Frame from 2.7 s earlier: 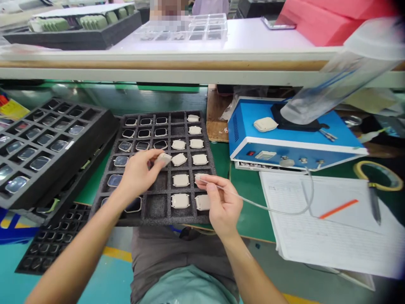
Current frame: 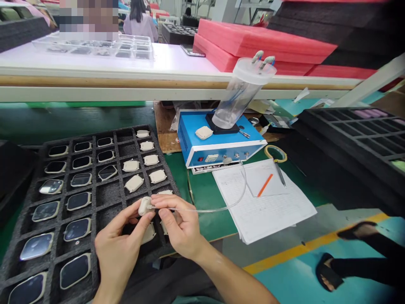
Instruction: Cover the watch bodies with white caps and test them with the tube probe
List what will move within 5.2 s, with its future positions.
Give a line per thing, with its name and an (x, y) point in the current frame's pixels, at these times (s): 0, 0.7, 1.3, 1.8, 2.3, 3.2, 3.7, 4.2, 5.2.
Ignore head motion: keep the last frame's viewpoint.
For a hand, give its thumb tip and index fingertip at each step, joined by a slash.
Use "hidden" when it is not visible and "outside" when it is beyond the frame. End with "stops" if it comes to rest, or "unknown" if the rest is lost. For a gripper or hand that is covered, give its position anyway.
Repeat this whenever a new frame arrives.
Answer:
clear tube probe: (212, 210) (213, 211) (212, 213) (213, 211) (214, 211) (219, 218) (220, 220) (214, 219) (214, 212)
watch body with white cap: (146, 206) (145, 208) (146, 208) (145, 206) (145, 206) (127, 151) stops
watch body with white cap: (108, 172) (108, 172) (108, 172) (108, 172) (108, 172) (108, 176) (142, 209) (146, 208) (147, 206)
left hand: (151, 211)/(142, 200) (151, 212)/(144, 201) (151, 213)/(145, 202) (151, 212)/(143, 200) (152, 211)/(144, 200) (112, 173)/(116, 167) (145, 211)/(138, 203) (154, 215)/(149, 206) (153, 213)/(147, 203)
right hand: (161, 210)/(152, 210) (162, 212)/(152, 210) (161, 212)/(152, 211) (160, 210)/(151, 208) (160, 209)/(151, 208) (168, 211)/(159, 211) (172, 210)/(163, 209) (166, 212)/(157, 211) (164, 208)/(156, 207)

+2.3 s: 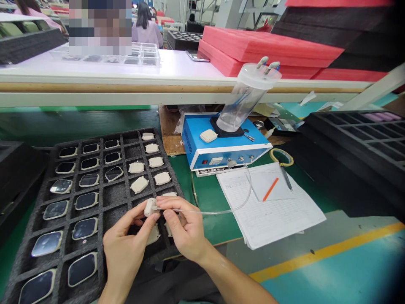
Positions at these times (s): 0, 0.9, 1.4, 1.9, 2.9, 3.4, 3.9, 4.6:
clear tube probe: (218, 213) (224, 220) (225, 222) (219, 221) (219, 214) stops
watch body with white cap: (150, 207) (133, 153) stops
watch body with white cap: (114, 173) (115, 176) (148, 208) (153, 208) (152, 207) stops
left hand: (157, 212)/(149, 201) (118, 174)/(121, 168) (150, 211)/(143, 204) (159, 216)/(154, 207) (158, 214)/(152, 204) (157, 213)/(149, 201) (157, 211)/(149, 201) (158, 213)/(151, 203)
right hand: (165, 210)/(157, 209) (172, 212)/(164, 212) (177, 211)/(168, 210) (171, 213)/(163, 212) (169, 210)/(162, 208) stops

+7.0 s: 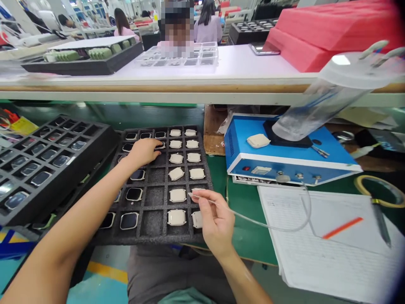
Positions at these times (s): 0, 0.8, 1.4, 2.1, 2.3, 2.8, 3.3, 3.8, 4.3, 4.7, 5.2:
clear tube probe: (256, 222) (259, 227) (252, 224) (252, 223) (254, 222) (257, 214) (257, 215) (256, 217) (256, 220) (256, 219) (263, 226)
watch body with white cap: (159, 145) (190, 191) (189, 192) (189, 192) (190, 191) (189, 186) (189, 186) (190, 187) (189, 189) (189, 189) (181, 188)
left hand: (158, 153)/(162, 146) (194, 198)/(192, 188) (193, 198)/(192, 188) (192, 198)/(192, 188) (192, 198)/(192, 188) (187, 195)/(185, 181) unknown
right hand: (201, 199)/(195, 194) (205, 201)/(198, 197) (205, 199)/(199, 195) (205, 199)/(199, 195) (205, 199)/(199, 195) (205, 190)/(197, 189) (205, 190)/(197, 187) (203, 193)/(197, 188) (202, 197)/(196, 191) (202, 195)/(196, 191) (208, 200)/(200, 196)

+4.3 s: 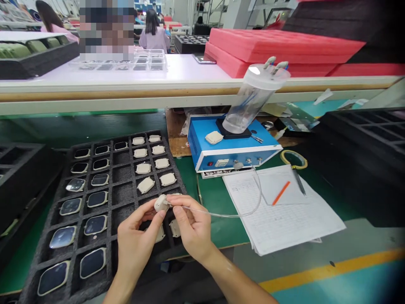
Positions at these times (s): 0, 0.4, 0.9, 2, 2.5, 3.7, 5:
watch body with white cap: (161, 203) (161, 203) (152, 206) (120, 262) (120, 262) hidden hidden
watch body with white cap: (121, 145) (121, 145) (121, 145) (123, 148) (126, 149) (154, 209) (155, 206)
left hand: (165, 210)/(161, 200) (164, 210)/(159, 200) (146, 212)/(148, 199) (123, 151)/(123, 145) (126, 154)/(129, 150) (160, 215)/(153, 206) (160, 213)/(150, 202)
right hand: (176, 208)/(168, 204) (176, 207)/(168, 204) (182, 210)/(174, 208) (178, 208)/(175, 206) (183, 207)/(176, 206) (179, 212)/(173, 210) (178, 208)/(170, 206)

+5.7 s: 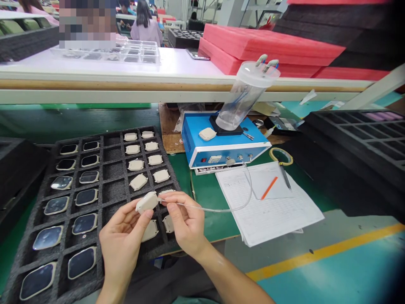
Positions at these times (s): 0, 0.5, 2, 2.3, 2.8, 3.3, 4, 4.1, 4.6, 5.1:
clear tube probe: (219, 210) (220, 212) (220, 210) (220, 210) (221, 214) (221, 222) (222, 216) (223, 213) (222, 211) (222, 216)
watch body with white cap: (147, 203) (147, 204) (147, 204) (147, 203) (147, 204) (117, 218) stops
watch body with white cap: (82, 263) (82, 263) (82, 263) (82, 263) (82, 263) (84, 266) (87, 271) (88, 264) (71, 265) (151, 205)
left hand: (152, 208)/(142, 199) (154, 209)/(144, 201) (153, 209)/(142, 199) (153, 209)/(141, 199) (149, 211)/(141, 203) (98, 233)/(98, 219) (91, 279)/(97, 256) (90, 277)/(97, 254) (77, 267)/(81, 241) (154, 209)/(147, 199)
right hand: (169, 205)/(162, 202) (170, 205)/(162, 203) (169, 204)/(161, 201) (168, 203)/(161, 201) (170, 207)/(163, 206) (172, 211)/(168, 209) (174, 210)/(172, 206) stops

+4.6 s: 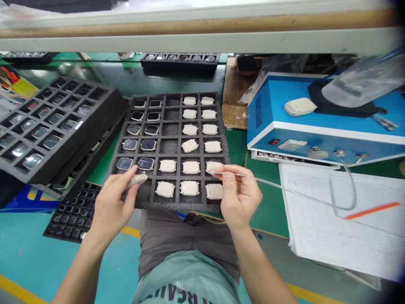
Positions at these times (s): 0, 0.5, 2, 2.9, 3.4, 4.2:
watch body with white cap: (137, 180) (203, 159) (205, 156) stops
left hand: (140, 182)/(143, 168) (203, 165)/(197, 154) (205, 168)/(199, 157) (204, 165)/(195, 155) stops
right hand: (227, 172)/(223, 169) (226, 170)/(221, 167) (225, 169)/(220, 165) (225, 166)/(218, 161) (224, 168)/(217, 163) (224, 164)/(217, 160)

